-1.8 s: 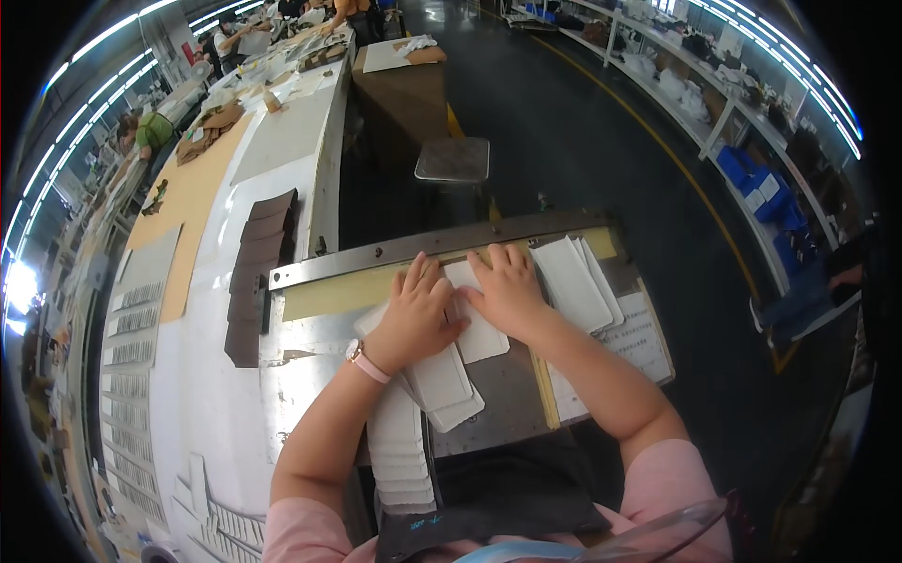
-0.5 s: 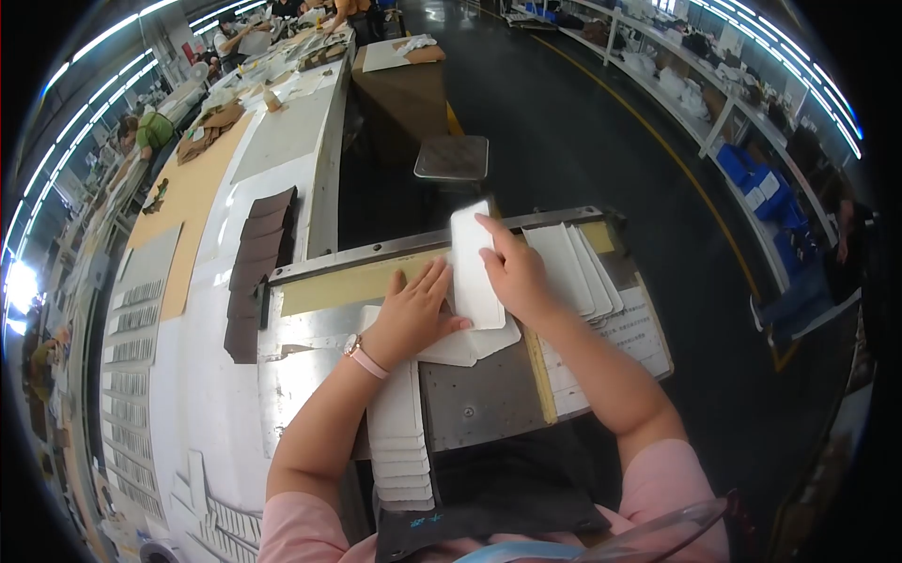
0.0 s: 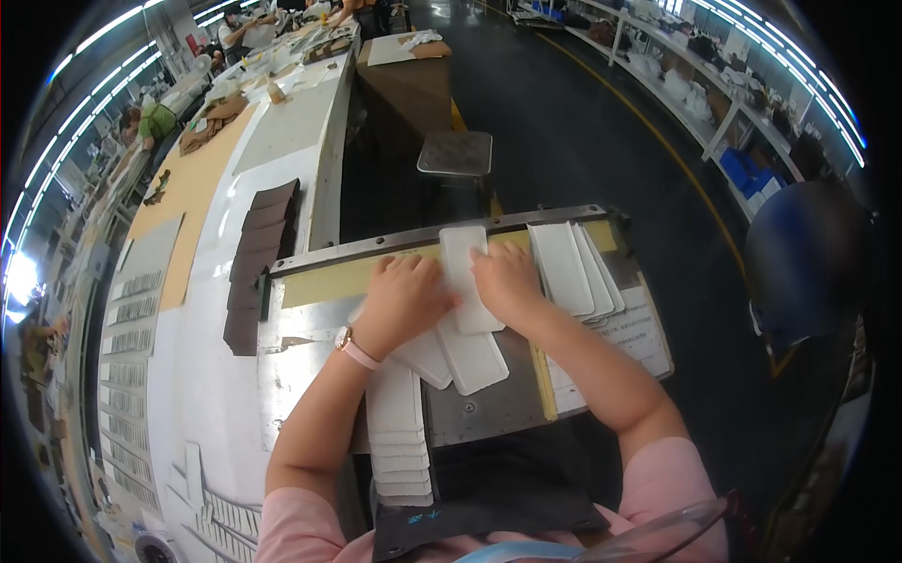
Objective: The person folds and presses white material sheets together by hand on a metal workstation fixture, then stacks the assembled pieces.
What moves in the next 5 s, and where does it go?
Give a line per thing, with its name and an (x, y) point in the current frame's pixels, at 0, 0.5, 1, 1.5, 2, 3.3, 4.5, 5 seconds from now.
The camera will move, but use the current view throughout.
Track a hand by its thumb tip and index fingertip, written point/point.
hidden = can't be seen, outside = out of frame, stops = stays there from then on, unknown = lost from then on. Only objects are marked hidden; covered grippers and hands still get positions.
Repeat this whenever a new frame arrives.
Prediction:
white rounded sheet: (467, 279) (464, 286) (466, 287) (464, 286) (465, 287) (477, 305) (569, 271) (569, 271)
white rounded sheet: (471, 355) (471, 355) (471, 355) (471, 355) (471, 355) (471, 355) (465, 272) (464, 282)
left hand: (452, 303)/(439, 271) (464, 314)/(450, 264) (468, 318)/(451, 263) (465, 316)/(455, 263) (467, 317)/(455, 261) (442, 316)/(439, 274) (464, 316)/(452, 259) (467, 325)/(446, 267)
right hand: (478, 271)/(474, 255) (468, 280)/(465, 255) (462, 282)/(462, 251) (464, 284)/(468, 257) (464, 288)/(466, 255) (479, 288)/(479, 252) (465, 286)/(467, 252) (465, 291)/(462, 255)

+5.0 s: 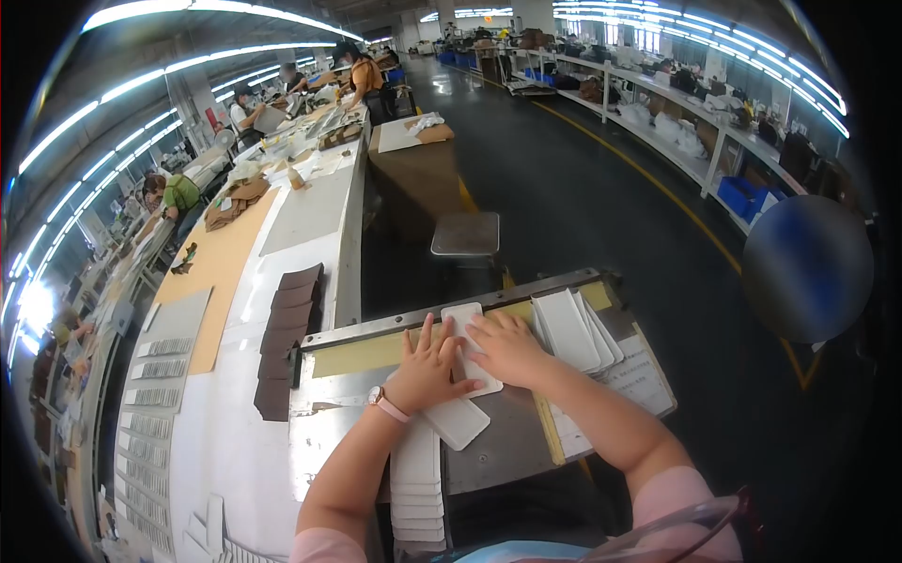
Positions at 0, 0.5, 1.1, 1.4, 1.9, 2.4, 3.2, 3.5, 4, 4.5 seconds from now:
white rounded sheet: (471, 349) (473, 354) (472, 355) (472, 356) (473, 360) (483, 367) (567, 330) stops
white rounded sheet: (450, 414) (450, 414) (450, 414) (450, 414) (450, 414) (450, 414) (442, 408) (476, 363) (479, 355) (479, 355)
white rounded sheet: (416, 450) (416, 450) (416, 450) (416, 450) (416, 450) (416, 450) (416, 450) (416, 450) (417, 415) (417, 417)
left hand: (478, 388)/(457, 339) (475, 383)/(458, 335) (475, 380)/(457, 334) (474, 378)/(457, 333) (474, 375)/(461, 336) (464, 372)/(460, 346) (426, 356)/(417, 351) (448, 407)/(452, 370) (454, 398)/(458, 353) (476, 385)/(461, 333)
right hand: (475, 358)/(470, 328) (472, 359)/(470, 323) (470, 358)/(473, 324) (471, 357)/(473, 323) (472, 358)/(476, 333) (485, 349)/(497, 319) (452, 408)/(437, 373) (490, 372)/(494, 361) (487, 357)/(480, 338) (480, 351)/(474, 329)

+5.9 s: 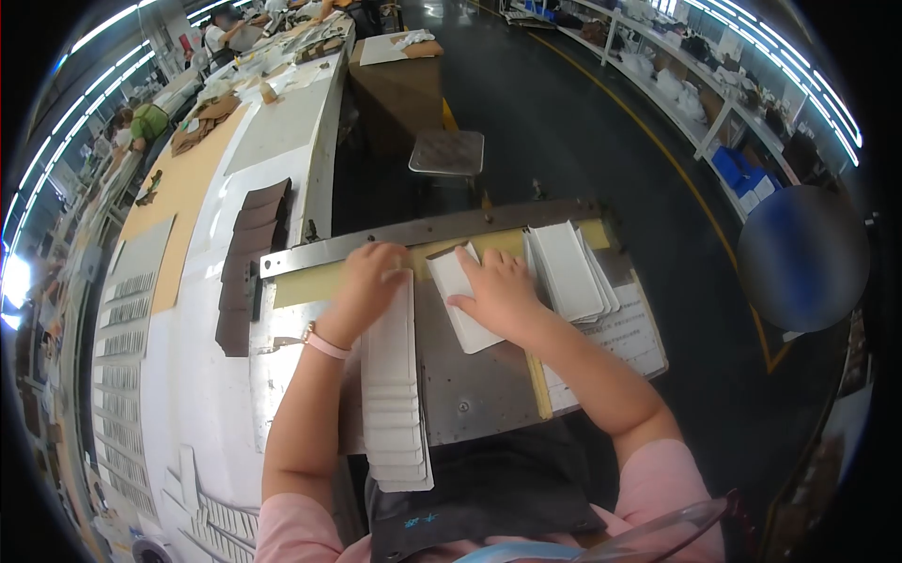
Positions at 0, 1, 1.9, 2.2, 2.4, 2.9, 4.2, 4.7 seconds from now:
white rounded sheet: (465, 298) (557, 265) (557, 265) (557, 265) (557, 265) (557, 265) hidden hidden
white rounded sheet: (389, 338) (472, 253) (467, 287) (467, 287) (466, 286) (464, 296) (563, 264) (563, 264)
white rounded sheet: (392, 405) (421, 339) (414, 349) (414, 349) (414, 349) (414, 349) (448, 268) (476, 259)
white rounded sheet: hidden (443, 383) (428, 381) (428, 381) (428, 381) (428, 381) (451, 347) (429, 323)
white rounded sheet: hidden (452, 399) (422, 383) stops
left hand: (409, 280)/(402, 253) (445, 335)/(433, 310) (461, 312)/(447, 260) (459, 310)/(446, 257) (459, 311)/(446, 257) (459, 314)/(447, 264) (401, 244)/(436, 261) (443, 308)/(441, 296)
right hand: (456, 297)/(465, 255) (485, 241)/(510, 191) (462, 275)/(464, 247) (460, 276)/(464, 248) (459, 276)/(467, 255) (458, 279)/(468, 256) (463, 260)/(452, 245) (490, 252)/(496, 215)

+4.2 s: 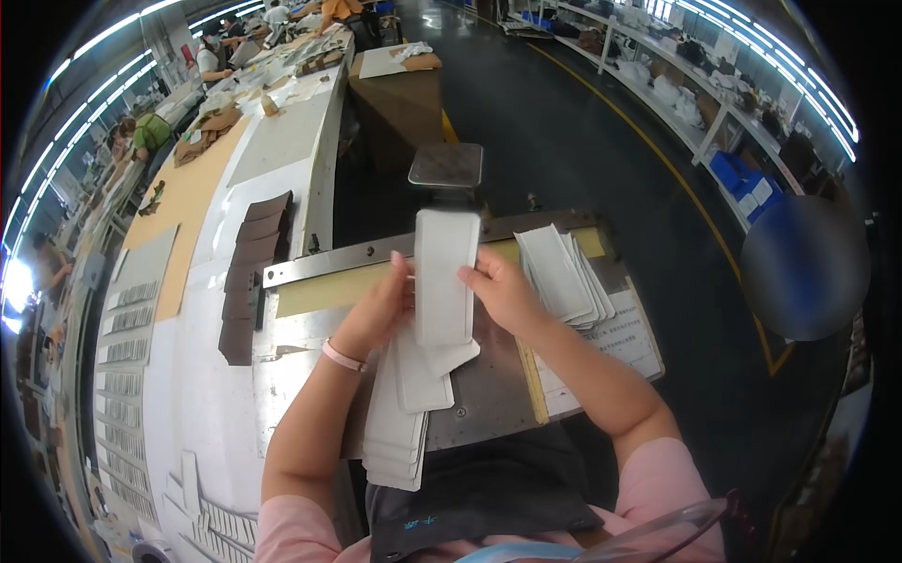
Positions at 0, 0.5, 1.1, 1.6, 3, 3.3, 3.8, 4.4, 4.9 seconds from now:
white rounded sheet: (445, 279) (472, 270) (450, 292) (451, 296) (464, 304) (549, 268) stops
white rounded sheet: (448, 355) (427, 332) (425, 353) (425, 353) (415, 336) (414, 328) (470, 267) (456, 294) (456, 296)
left hand: (399, 255)/(433, 272) (441, 317)/(439, 305) (458, 325)/(442, 269) (455, 326)/(437, 266) (401, 300)/(390, 270) (391, 284)/(376, 279) (437, 295)/(434, 279) (459, 324)/(448, 278) (458, 326)/(438, 273)
right hand: (459, 270)/(449, 256) (486, 262)/(492, 226) (456, 292)/(457, 260) (453, 286)/(454, 258) (458, 307)/(460, 268) (533, 250)/(538, 223) (477, 279)/(470, 236) (458, 296)/(460, 266) (454, 296)/(456, 260)

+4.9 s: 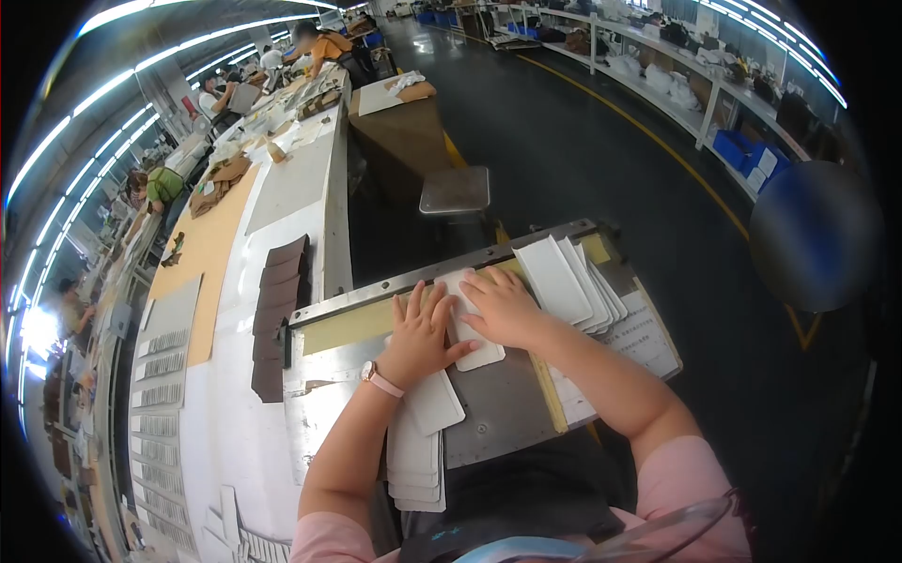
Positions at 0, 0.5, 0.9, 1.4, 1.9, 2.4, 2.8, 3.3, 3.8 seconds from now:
white rounded sheet: (468, 320) (468, 320) (468, 321) (469, 320) (481, 331) (491, 328) (559, 286) stops
white rounded sheet: (431, 397) (431, 397) (431, 397) (431, 397) (431, 397) (423, 378) (452, 360) (463, 313) (467, 320)
left hand: (472, 347)/(449, 299) (472, 345)/(451, 298) (470, 346)/(452, 297) (474, 346)/(448, 299) (474, 342)/(456, 309) (418, 334)/(408, 315) (426, 310)/(413, 309) (470, 342)/(453, 295) (469, 339)/(452, 296)

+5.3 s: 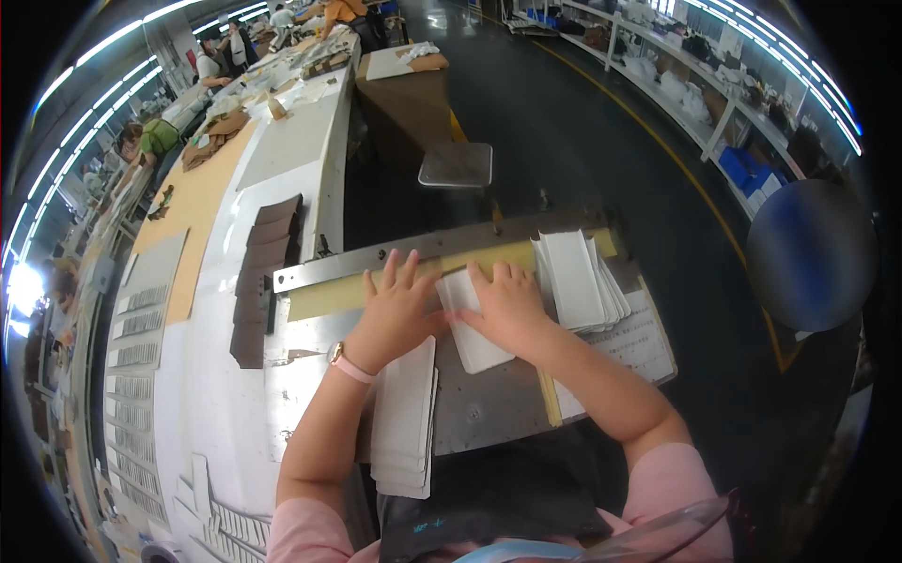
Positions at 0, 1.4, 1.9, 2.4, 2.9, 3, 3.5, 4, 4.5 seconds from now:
white rounded sheet: (474, 320) (572, 273) stops
white rounded sheet: (404, 396) (444, 314) (440, 305) (473, 278) (454, 286) (455, 290) (459, 298) stops
stack of white sheets: (402, 474) (475, 392) (472, 393) (439, 376) (438, 392) stops
left hand: (446, 318)/(433, 273) (413, 291)/(402, 279) (410, 279)/(426, 291) (445, 316)/(440, 300) (460, 317)/(446, 281) (456, 314)/(446, 284) (463, 322)/(442, 272) stops
right hand: (464, 309)/(475, 266) (456, 338)/(443, 290) (456, 319)/(437, 283) (494, 279)/(480, 253) (462, 295)/(460, 262) (460, 301)/(461, 266) (453, 305)/(459, 261) (453, 306)/(459, 263) (458, 302)/(462, 272)

